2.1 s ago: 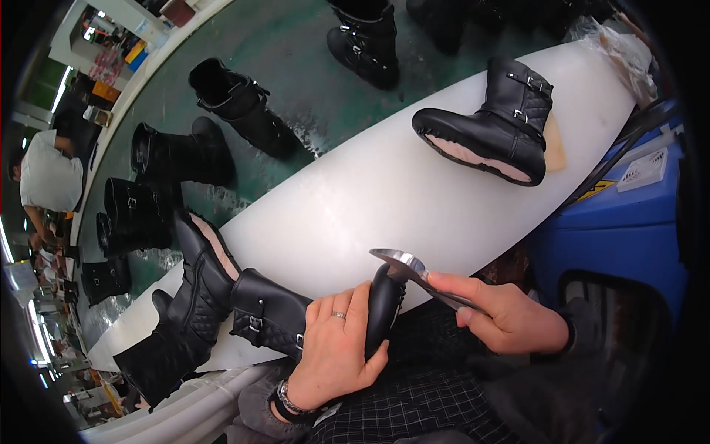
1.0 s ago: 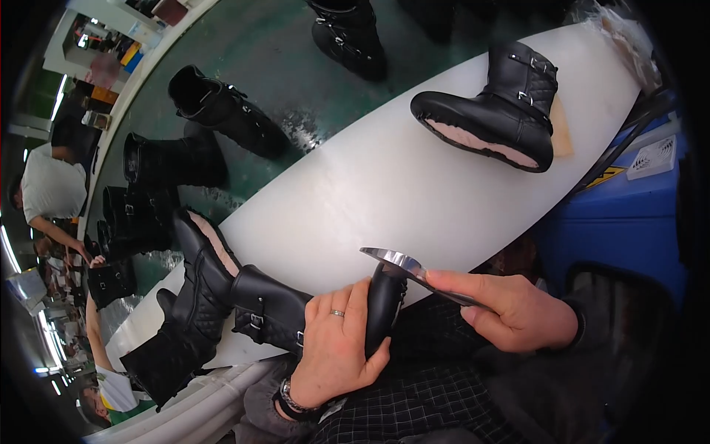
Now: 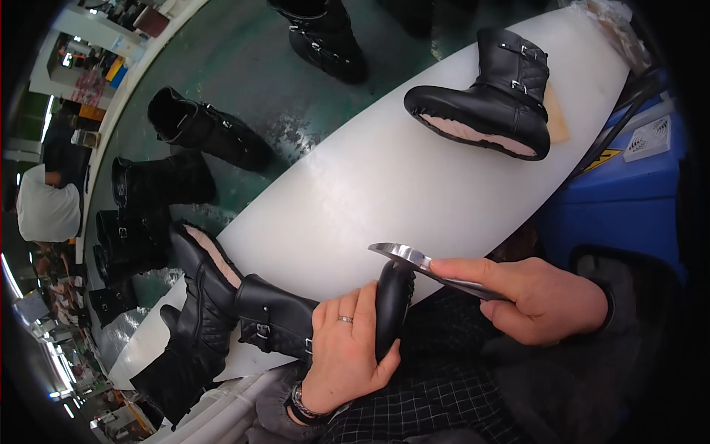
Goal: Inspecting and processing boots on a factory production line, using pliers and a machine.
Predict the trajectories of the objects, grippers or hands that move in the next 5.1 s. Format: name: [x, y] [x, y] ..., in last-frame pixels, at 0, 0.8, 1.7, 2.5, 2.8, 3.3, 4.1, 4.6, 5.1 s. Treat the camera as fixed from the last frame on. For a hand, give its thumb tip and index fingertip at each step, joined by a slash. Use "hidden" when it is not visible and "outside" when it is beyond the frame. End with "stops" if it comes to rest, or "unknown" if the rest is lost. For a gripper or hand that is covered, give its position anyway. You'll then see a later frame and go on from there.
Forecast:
metal lasting pliers: [433, 272] [460, 263] [435, 277] [456, 194] stops
black buckled boot: [324, 319] [322, 317] [318, 320] [317, 369] [364, 391] [393, 403] [509, 294] [530, 275] [530, 314]
left hand: [391, 343]/[372, 282] [389, 344]/[369, 284] [387, 344]/[365, 284] [410, 347]/[357, 340] outside [335, 392]/[341, 344] [442, 333]/[434, 267] [460, 333]/[447, 276] [448, 345]/[444, 292]
right hand: [489, 309]/[432, 260] [500, 309]/[473, 257] [482, 312]/[441, 264] [390, 379]/[376, 283] [441, 351]/[362, 318] [404, 369]/[356, 363] [478, 362]/[475, 307] [497, 370]/[494, 324] [492, 356]/[483, 333]

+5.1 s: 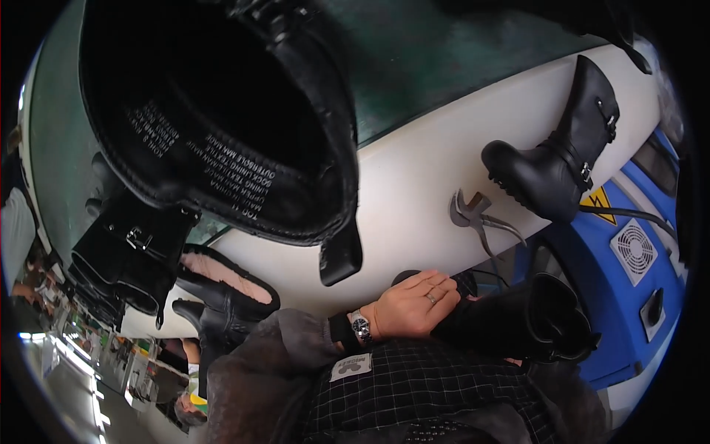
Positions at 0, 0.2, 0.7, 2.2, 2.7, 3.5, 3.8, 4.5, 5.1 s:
black buckled boot: [505, 320] [504, 328] [501, 334] [376, 336] [357, 374] [362, 361] [424, 377] [461, 393] outside
black buckled boot: [115, 296] [115, 296] [115, 296] [115, 296] [107, 296] [107, 266] [119, 263] [151, 421] [310, 333]
black buckled boot: [111, 273] [111, 273] [111, 273] [111, 273] [111, 273] [99, 297] [112, 290] hidden [374, 309]
left hand: [447, 323]/[452, 290] [440, 304]/[452, 291] [438, 299]/[444, 291] [151, 301]/[144, 289] [107, 302]/[110, 309] [110, 272]/[111, 276] [116, 272]/[113, 271] outside [387, 380]/[366, 371]
right hand: [475, 335]/[470, 314] [474, 327]/[465, 310] [462, 314]/[455, 308] [415, 238]/[413, 223] [413, 266]/[415, 229] [406, 256]/[408, 220] [428, 239]/[443, 208] [445, 244]/[456, 208] [380, 328]/[374, 288]

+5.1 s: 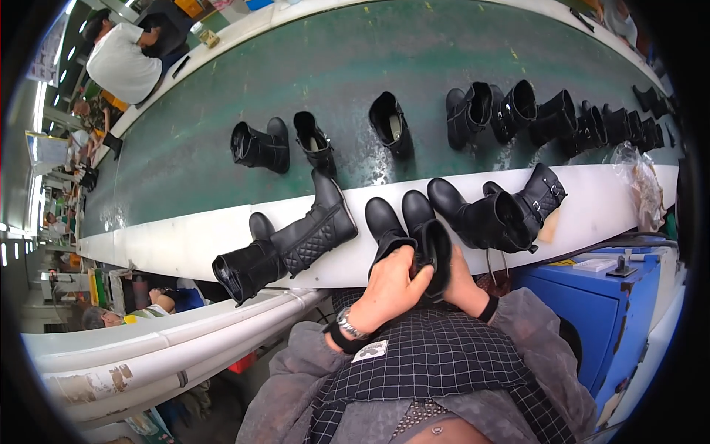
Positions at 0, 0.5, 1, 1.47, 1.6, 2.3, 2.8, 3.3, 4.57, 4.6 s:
black buckled boot: [388, 235] [394, 252] [337, 238] [335, 242] [334, 243] [372, 252] [378, 181] [378, 181] [166, 149] [171, 151]
black buckled boot: [428, 239] [438, 243] [455, 222] [450, 224] [449, 225] [434, 232] [412, 170] [412, 176] [180, 139] [185, 141]
left hand: [428, 272]/[415, 265] [408, 294]/[391, 246] [351, 256]/[352, 240] [343, 270]/[348, 249] [344, 270]/[348, 249] [388, 286]/[372, 251] [385, 174]/[388, 181] [387, 181]/[354, 166] [164, 146]/[151, 152] [169, 149]/[156, 155]
right hand: [417, 278]/[433, 226] [421, 275]/[424, 248] [438, 250]/[437, 231] [442, 262]/[423, 241] [441, 262]/[422, 243] [416, 268]/[423, 229] [407, 161]/[424, 190] [405, 176]/[425, 199] [420, 228]/[425, 230] [420, 227]/[425, 229]

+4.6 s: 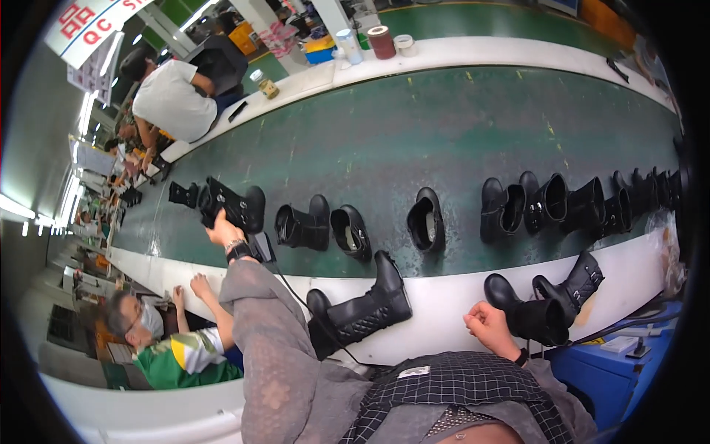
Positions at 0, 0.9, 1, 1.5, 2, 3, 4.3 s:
black buckled boot: [225, 208] [256, 231] stops
black buckled boot: [241, 202] [276, 225] [276, 225] [276, 225] hidden hidden hidden
black buckled boot: [303, 224] [308, 217] [315, 215] [318, 221] [318, 243] [432, 345] [421, 357]
black buckled boot: [352, 233] [352, 233] [352, 233] [343, 234] [361, 256] [490, 336] [496, 354]
left hand: [224, 207]/[210, 210] [320, 222]/[302, 224] [324, 209]/[314, 216] [317, 218]/[304, 216] [309, 235]/[299, 251] [453, 363]/[447, 344] [431, 369]/[429, 346]
right hand: [465, 317]/[469, 318] [460, 316]/[465, 317] [460, 319]/[466, 319] [470, 334]/[474, 335] [464, 340]/[473, 322] [469, 351]/[484, 331] [487, 370]/[487, 349]

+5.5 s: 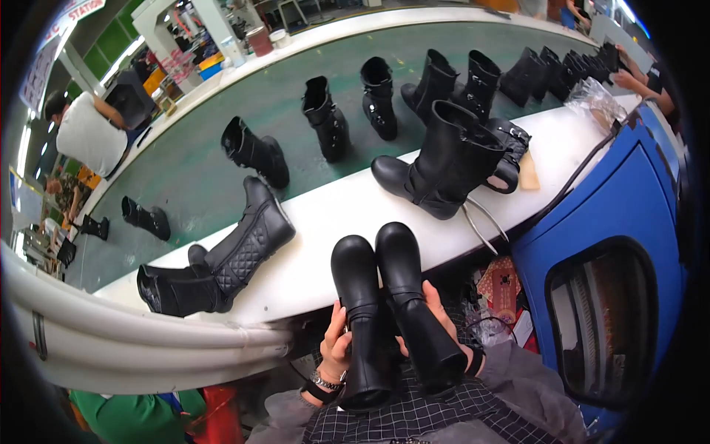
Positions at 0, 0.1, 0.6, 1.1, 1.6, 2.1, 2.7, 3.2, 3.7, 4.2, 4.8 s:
black buckled boot: [362, 316] [358, 320] [346, 322] [336, 328] [358, 329] [364, 303] [329, 199] [329, 193] [341, 222] [294, 183] [183, 206]
black buckled boot: [415, 305] [411, 307] [401, 322] [399, 323] [406, 320] [415, 299] [363, 177] [358, 194] [357, 217] [276, 171] [167, 197]
left hand: [362, 331]/[349, 330] [359, 330]/[348, 331] [359, 322]/[346, 326] [336, 321]/[300, 282] [370, 362]/[387, 327] [380, 310]/[382, 319] [308, 154]/[323, 159] [306, 151]/[321, 159] [318, 183]/[341, 189] [299, 264]/[280, 251] [306, 276]/[302, 274]
right hand: [414, 326]/[407, 308] [415, 307]/[398, 308] [409, 319]/[414, 315] [408, 323]/[411, 320] [414, 320]/[416, 314] [406, 313]/[405, 285] [335, 149]/[353, 163] [328, 159]/[361, 119] [339, 281]/[384, 176] [277, 146]/[272, 122] [146, 166]/[151, 147]

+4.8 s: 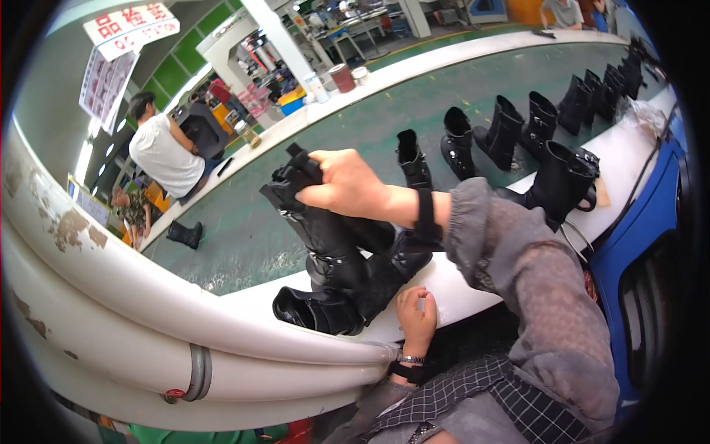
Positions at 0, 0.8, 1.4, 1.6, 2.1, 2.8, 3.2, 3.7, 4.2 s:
black buckled boot: [322, 233] [336, 208] [319, 214] stops
black buckled boot: [353, 222] [355, 183] [343, 181] [343, 181] [340, 201] [442, 229] [463, 252] [439, 281] [453, 298]
black buckled boot: [413, 161] [413, 161] [409, 176] [409, 165] [370, 187] [479, 216] [512, 235] [535, 239] [541, 257]
left hand: [430, 297]/[427, 295] [437, 300]/[435, 299] [439, 306]/[438, 306] [441, 307]/[438, 306] [439, 301]/[438, 301] [436, 297]/[427, 290] [492, 291]/[449, 264] [467, 289]/[454, 277] [474, 310]/[462, 294]
right hand: [308, 192]/[307, 175] [352, 195]/[348, 176] [391, 141]/[374, 134] [382, 126]/[361, 126] [353, 206]/[342, 202] [464, 227]/[476, 211] [525, 276]/[558, 219] [521, 268]/[519, 248] [536, 282]/[529, 262]

